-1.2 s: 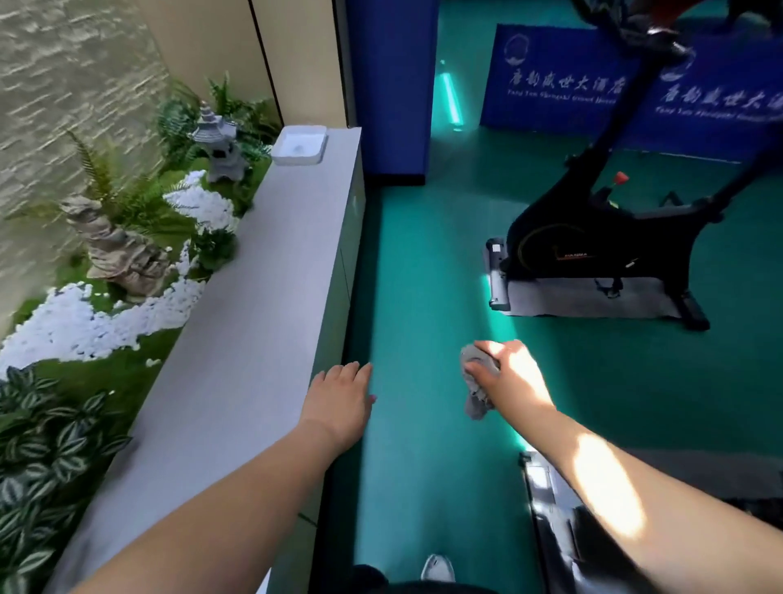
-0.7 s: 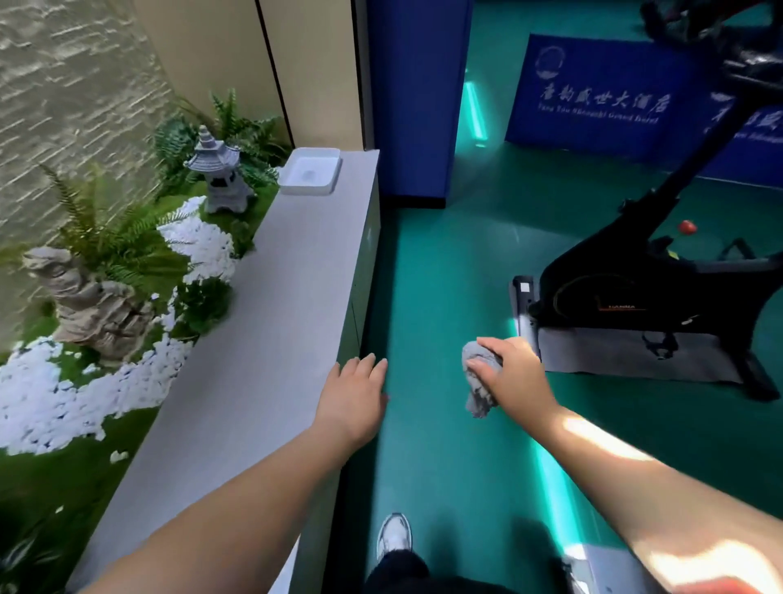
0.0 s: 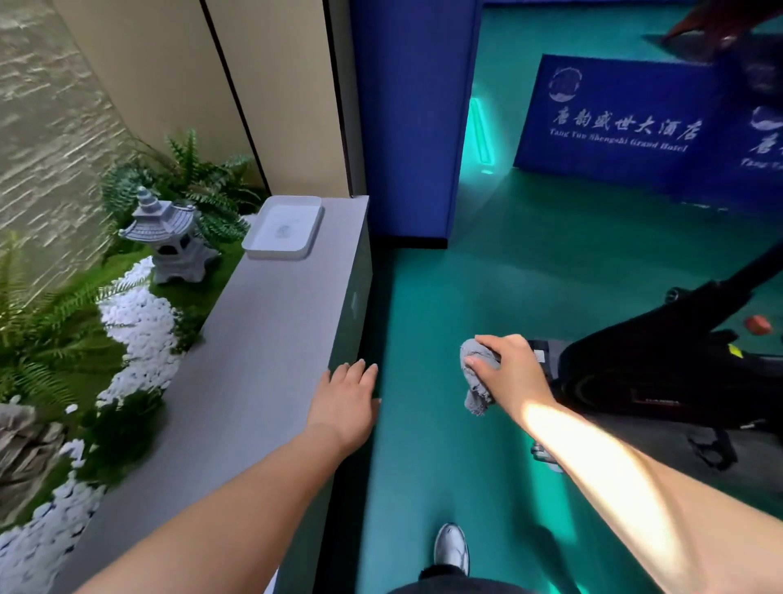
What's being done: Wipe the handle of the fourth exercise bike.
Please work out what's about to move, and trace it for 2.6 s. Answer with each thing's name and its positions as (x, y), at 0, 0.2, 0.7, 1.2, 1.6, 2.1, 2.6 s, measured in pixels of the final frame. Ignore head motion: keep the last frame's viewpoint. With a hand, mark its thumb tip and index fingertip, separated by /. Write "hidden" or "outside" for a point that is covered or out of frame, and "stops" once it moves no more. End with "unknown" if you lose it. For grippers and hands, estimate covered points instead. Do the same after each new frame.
gray cleaning cloth: (477, 375) (482, 313) (457, 217) (427, 171) (385, 154) (329, 161) (297, 191)
left hand: (378, 390)/(373, 357) (391, 333)/(384, 307) (384, 240)/(377, 222) (369, 193)/(361, 182) (345, 181)/(330, 176) (301, 197)/(284, 194) (290, 225)/(269, 224)
right hand: (470, 356)/(476, 337) (477, 296)/(479, 283) (454, 206)/(459, 209) (421, 162)/(422, 157) (378, 145)/(374, 143) (322, 157)/(316, 158) (298, 187)/(289, 188)

